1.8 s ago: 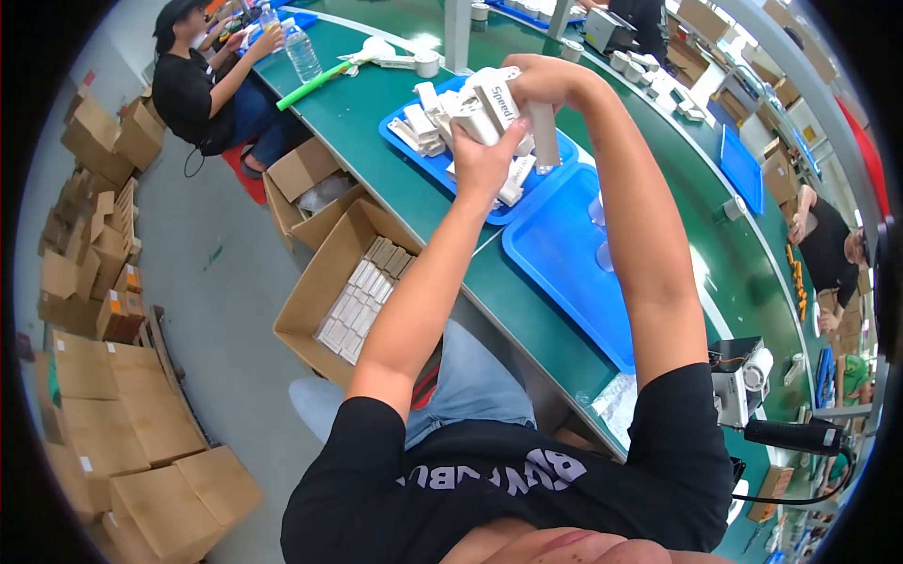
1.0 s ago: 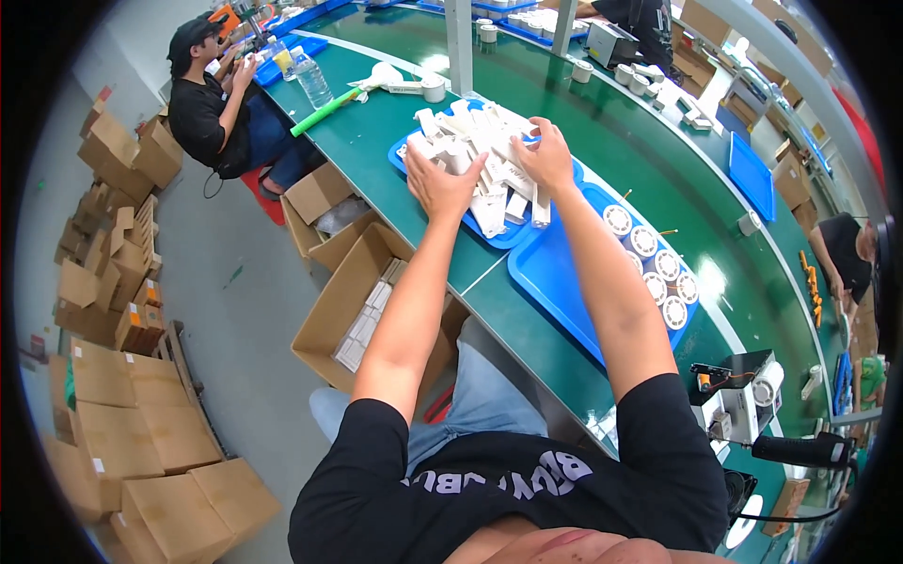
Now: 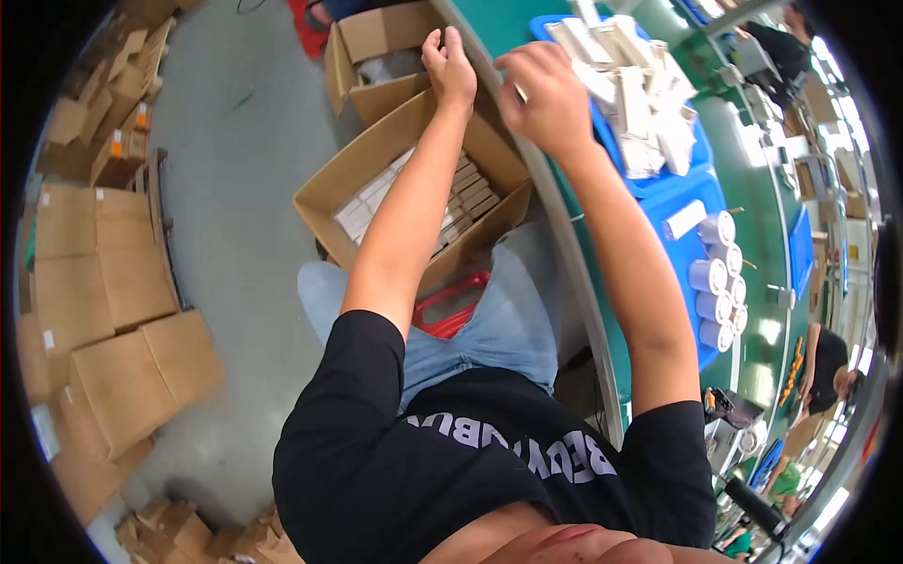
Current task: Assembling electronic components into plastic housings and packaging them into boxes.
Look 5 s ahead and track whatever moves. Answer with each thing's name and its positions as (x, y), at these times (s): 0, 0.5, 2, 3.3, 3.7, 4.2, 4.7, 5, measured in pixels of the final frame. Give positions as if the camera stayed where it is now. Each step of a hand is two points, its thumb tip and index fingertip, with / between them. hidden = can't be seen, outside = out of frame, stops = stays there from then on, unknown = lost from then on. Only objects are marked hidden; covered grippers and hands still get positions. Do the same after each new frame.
bunch of white plastic housings: hidden hidden (438, 199) (342, 187) (388, 191) (729, 275) (732, 260) (707, 262)
white foam sheet: hidden (380, 224) (380, 224) (380, 151) (340, 50) (650, 167) (663, 128) (667, 125)
left hand: (456, 35)/(438, 35) (411, 232)/(412, 233) (439, 206)/(427, 197) (354, 203)/(350, 192) (423, 179)/(385, 132) (700, 265)/(685, 205) (684, 267)/(672, 182) (631, 241)/(663, 181)
right hand: (513, 83)/(506, 70) (452, 121)/(444, 109) (448, 216)/(461, 235) (352, 192)/(352, 170) (426, 190)/(397, 106) (718, 260)/(718, 202) (692, 206)/(725, 181) (663, 219)/(672, 193)

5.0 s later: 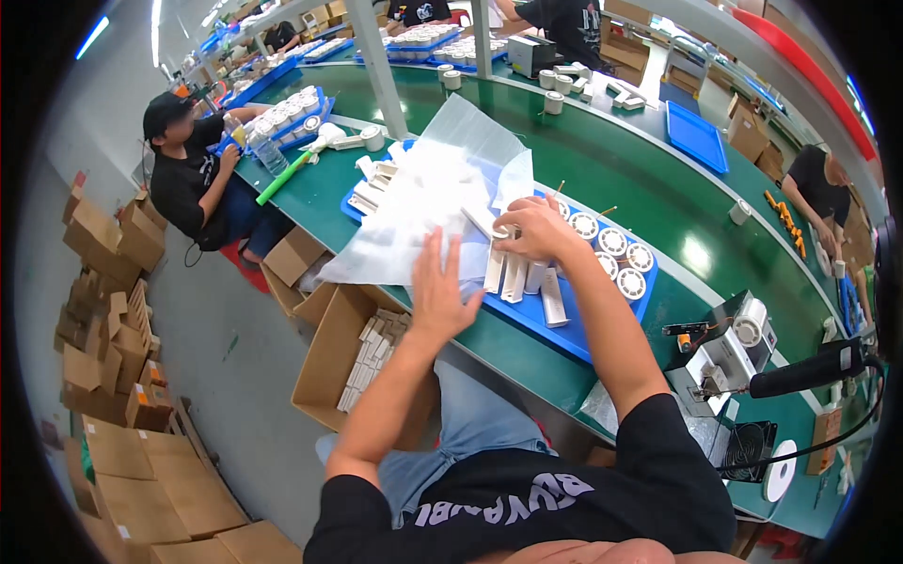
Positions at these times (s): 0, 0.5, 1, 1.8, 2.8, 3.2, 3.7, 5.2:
white foam sheet: (430, 197) (441, 188) (460, 178) (452, 200) (452, 191) (432, 154) (377, 212) hidden
left hand: (484, 288)/(456, 233) (460, 262)/(463, 242) (466, 224)/(463, 217) (417, 197)/(412, 193) (411, 178)/(430, 157) (350, 150)/(379, 114) (385, 268)/(340, 233) (430, 527)/(425, 529)
right hand: (504, 251)/(501, 227) (475, 66)/(501, 31) (511, 270)/(493, 218) (505, 254)/(502, 209) (509, 262)/(499, 207) (507, 265)/(507, 212) (391, 261)/(372, 231) (429, 428)/(429, 427)

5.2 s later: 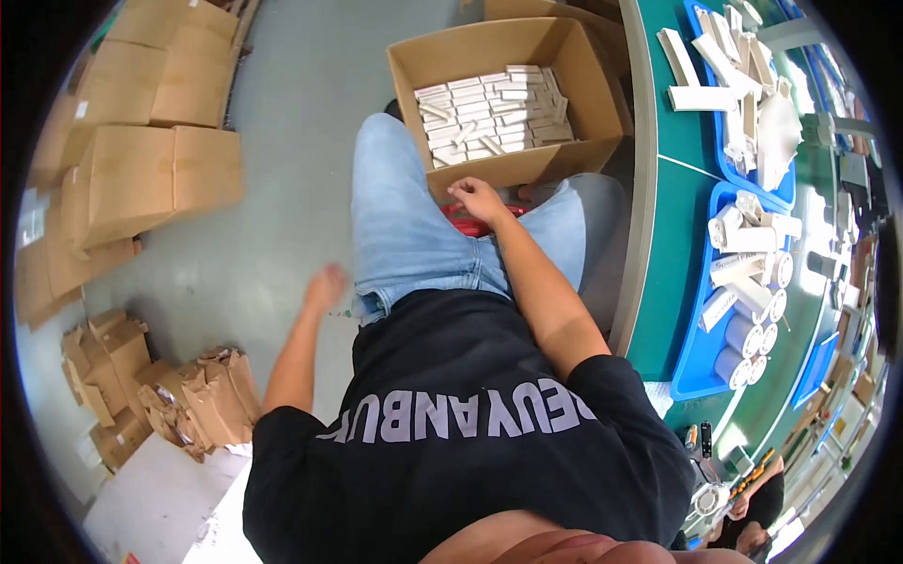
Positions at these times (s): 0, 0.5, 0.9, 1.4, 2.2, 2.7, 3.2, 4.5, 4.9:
bunch of white plastic housings: hidden hidden hidden (404, 117) (454, 100) (489, 98) (490, 107) (620, 122) (718, 291)
bunch of white plastic housings: hidden hidden (475, 153) (504, 123) (504, 102) (517, 108) (530, 117) (778, 304) (714, 341)
left hand: (347, 274)/(339, 270) (439, 167)/(444, 161) (444, 186)/(441, 183) (426, 134)/(424, 113) (455, 104)/(447, 95) (486, 116)/(488, 110) (477, 122)/(479, 116) (608, 143)/(632, 100) (703, 318)/(724, 294)
right hand: (453, 194)/(452, 193) (489, 122)/(490, 119) (474, 164)/(487, 156) (489, 112)/(504, 138) (500, 114)/(517, 94) (513, 118)/(530, 100) (517, 124)/(541, 121) (744, 297)/(797, 299) (689, 330)/(730, 341)

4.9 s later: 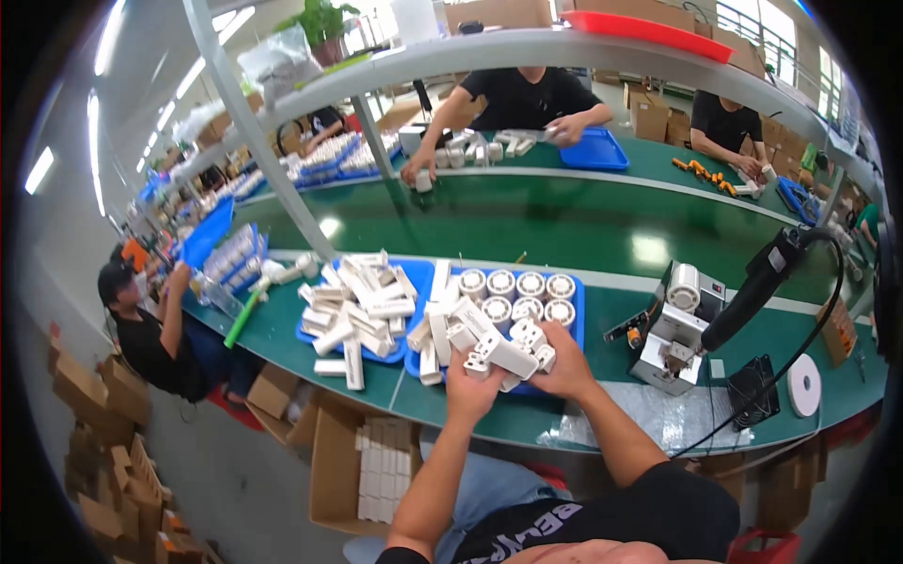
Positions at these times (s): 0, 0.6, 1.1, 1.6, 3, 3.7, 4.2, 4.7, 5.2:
bunch of white plastic housings: (490, 350) (475, 334) (472, 330) (476, 331) (476, 331) hidden hidden hidden hidden
small bunch of white plastic housings: hidden hidden hidden hidden hidden hidden (403, 412) (441, 418) (418, 449)
left hand: (509, 364)/(492, 343) (496, 346)/(467, 320) (493, 345)/(462, 315) (496, 349)/(467, 319) (408, 479)/(398, 469) (430, 460)/(425, 458) (445, 435)/(441, 432) (443, 428)/(436, 428) (428, 459)/(418, 460)
right hand: (526, 371)/(536, 324) (522, 366)/(536, 315) (528, 360)/(547, 312) (540, 352)/(561, 310) (401, 461)/(395, 458) (381, 431)/(371, 428) (406, 424)/(400, 409) (438, 427)/(449, 415) (412, 460)/(420, 450)

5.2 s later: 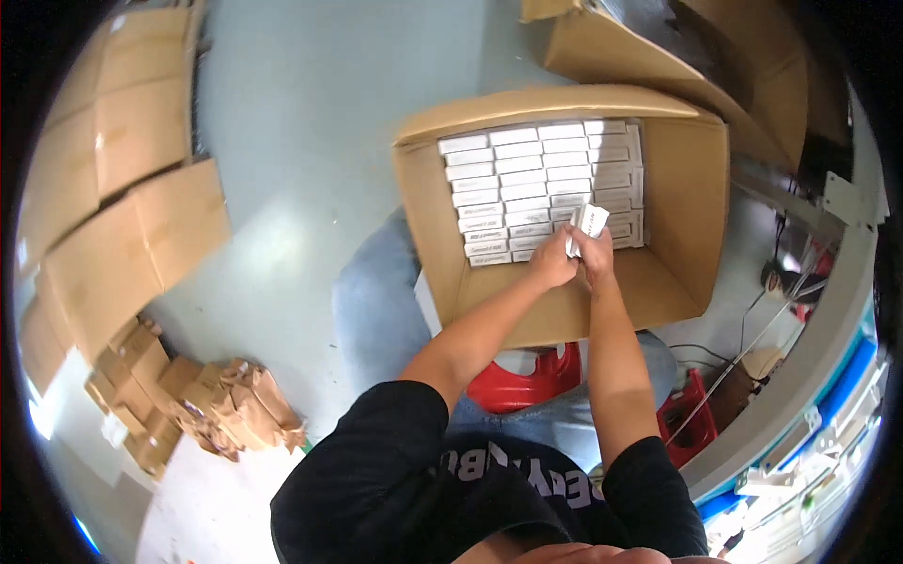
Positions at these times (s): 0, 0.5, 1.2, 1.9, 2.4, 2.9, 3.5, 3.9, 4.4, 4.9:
small bunch of white plastic housings: (587, 226) (613, 328) (819, 501) (806, 448) outside outside hidden hidden hidden hidden
round white fan head with wires: (713, 533) (713, 533) (713, 533) (713, 533) (713, 533) (713, 532) (728, 509) outside (595, 555) (604, 540)
white plastic handle housing: hidden hidden hidden hidden hidden hidden (651, 533) (627, 557) (594, 551) (607, 546)
left hand: (577, 260)/(571, 231) (593, 382)/(603, 329) outside (629, 533)/(633, 538) (634, 518)/(639, 522) (706, 538)/(711, 539) (735, 510)/(730, 517) outside (585, 559)/(599, 562) (594, 543)/(607, 549)
right hand: (570, 225)/(583, 221) (606, 333)/(606, 307) (822, 486)/(833, 467) (815, 448)/(814, 430) outside outside (639, 529)/(651, 538) (620, 554)/(635, 561) (578, 562)/(590, 560) (588, 542)/(598, 548)

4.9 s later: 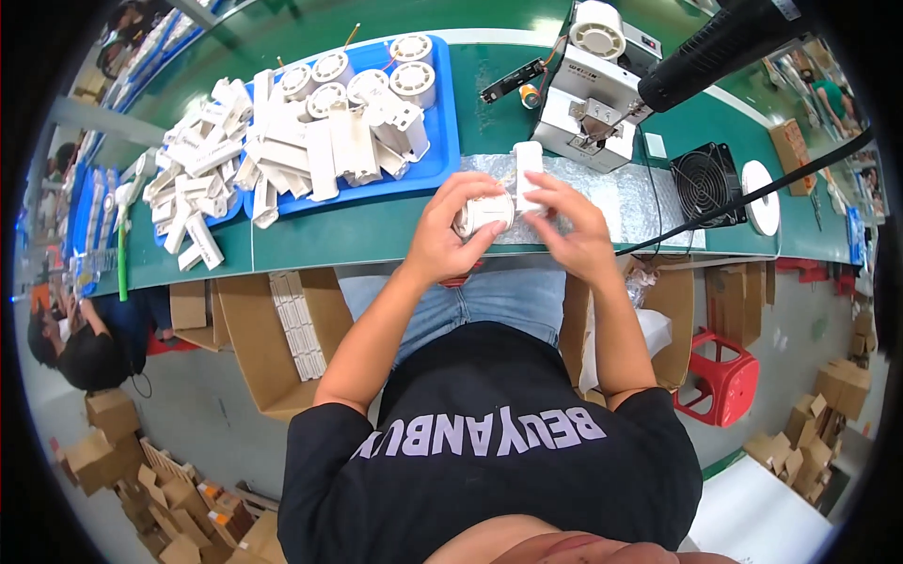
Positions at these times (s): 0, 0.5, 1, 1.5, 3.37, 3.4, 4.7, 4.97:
round white fan head with wires: (484, 213) (503, 205) (440, 230) (421, 223) (446, 190) (449, 190) (422, 144) (402, 154)
white plastic handle housing: (529, 178) (601, 197) (592, 200) (593, 202) (534, 214) (534, 217) (545, 190) (538, 191)
black electric screwdriver: (720, 54) (720, 54) (720, 54) (720, 54) (720, 54) (720, 54) (719, 96) (686, 105)
left hand: (499, 226)/(502, 194) (510, 205)/(509, 207) (518, 213)/(525, 211) (521, 216)/(526, 212) (508, 235)/(511, 221) (507, 236)/(511, 223) (484, 171)/(485, 178) (480, 174)/(480, 181)
right hand: (532, 220)/(532, 197) (589, 208)/(604, 178) (582, 214)/(594, 179) (589, 215)/(601, 177) (535, 233)/(541, 194) (534, 233)/(541, 196) (774, 58)/(733, 28) (829, 135)/(762, 38)

